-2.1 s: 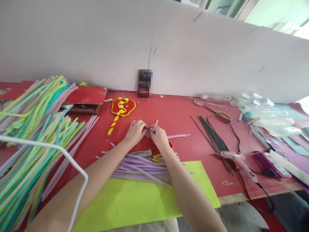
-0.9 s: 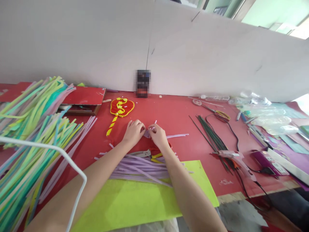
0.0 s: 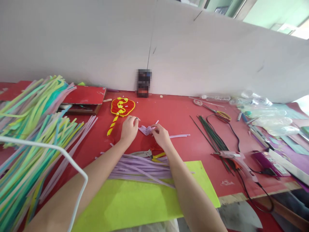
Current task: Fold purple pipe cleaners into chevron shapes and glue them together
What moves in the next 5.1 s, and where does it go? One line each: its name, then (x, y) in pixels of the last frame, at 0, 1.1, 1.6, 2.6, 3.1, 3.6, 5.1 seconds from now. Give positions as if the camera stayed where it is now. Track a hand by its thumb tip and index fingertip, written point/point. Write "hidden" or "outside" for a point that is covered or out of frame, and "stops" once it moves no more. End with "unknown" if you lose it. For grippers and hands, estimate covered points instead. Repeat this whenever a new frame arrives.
single purple pipe cleaner: (179, 136) (167, 138) (159, 137) (147, 136) (153, 136) (154, 136) (157, 136)
pink hot glue gun: (236, 159) (236, 159) (236, 159) (236, 159) (236, 159) hidden (193, 134)
left hand: (136, 119)/(139, 121) (153, 146)/(153, 146) (154, 148)/(153, 147) (143, 136)/(143, 138) (141, 136)/(141, 136) (141, 133)/(141, 135) (142, 133)/(143, 135)
right hand: (153, 131)/(150, 128) (170, 138)/(168, 136) (160, 136)/(159, 137) (147, 136)/(146, 136) (168, 133)/(166, 134) unknown

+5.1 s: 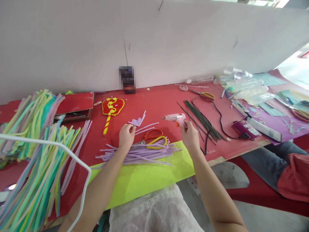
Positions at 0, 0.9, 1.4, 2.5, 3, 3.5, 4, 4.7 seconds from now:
single purple pipe cleaner: (146, 127) (147, 127) (140, 130) stops
pink hot glue gun: (178, 119) (155, 119) (149, 109) (148, 112) (147, 113) (148, 113) (148, 112) (153, 111)
left hand: (134, 127)/(136, 129) (148, 131)/(149, 125) (131, 122)/(134, 127) unknown
right hand: (181, 125)/(181, 123) (159, 125)/(159, 124) (153, 114)/(153, 113) (148, 120)/(153, 113) (148, 121)/(153, 114) (149, 120)/(153, 114) (148, 120)/(152, 114) (152, 119)/(157, 113)

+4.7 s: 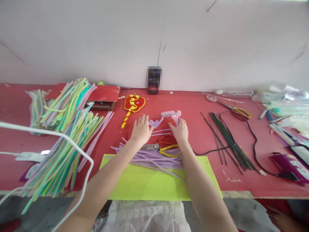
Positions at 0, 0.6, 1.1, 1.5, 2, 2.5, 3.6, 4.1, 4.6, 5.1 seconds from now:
pink hot glue gun: (174, 115) (179, 114) (180, 114) (180, 113) (180, 114) (176, 116) stops
left hand: (152, 126)/(148, 116) (165, 133)/(159, 123) (163, 134)/(159, 123) (153, 120)/(154, 119) (154, 121)/(155, 120) (157, 132)/(155, 121) (158, 133)/(154, 122) (155, 128)/(155, 120) (156, 132)/(157, 130) (159, 136)/(159, 135)

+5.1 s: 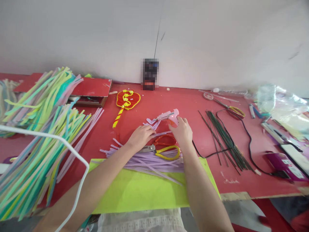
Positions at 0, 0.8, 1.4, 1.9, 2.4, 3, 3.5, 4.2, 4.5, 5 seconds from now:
left hand: (155, 136)/(155, 135) (145, 130)/(145, 127) (156, 127)/(153, 120) (152, 127)/(151, 121) (152, 126)/(152, 121) (152, 125)/(153, 121) (152, 126)/(153, 121) (152, 125)/(153, 120) (153, 127)/(154, 121) (151, 127)/(151, 122)

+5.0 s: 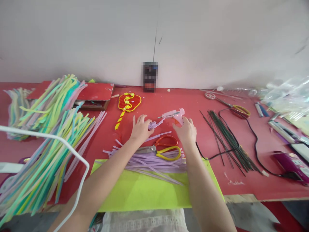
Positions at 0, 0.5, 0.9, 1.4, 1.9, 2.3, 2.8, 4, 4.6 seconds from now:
purple pipe cleaner chevron piece: (153, 125) (147, 127) stops
pink hot glue gun: (176, 115) (174, 115) (167, 115) (166, 115) (166, 116) (166, 116) (165, 117) stops
left hand: (152, 128)/(152, 123) (146, 131)/(145, 126) (140, 127)/(142, 122) (146, 134)/(145, 124) (143, 132)/(144, 125) (148, 135)/(143, 123) (151, 136)/(144, 125) (150, 136)/(144, 125) unknown
right hand: (175, 123)/(180, 118) (173, 124)/(178, 118) (167, 123)/(171, 116) (166, 125)/(171, 118) (166, 124)/(170, 118) (166, 124)/(171, 118) (165, 125)/(169, 118) stops

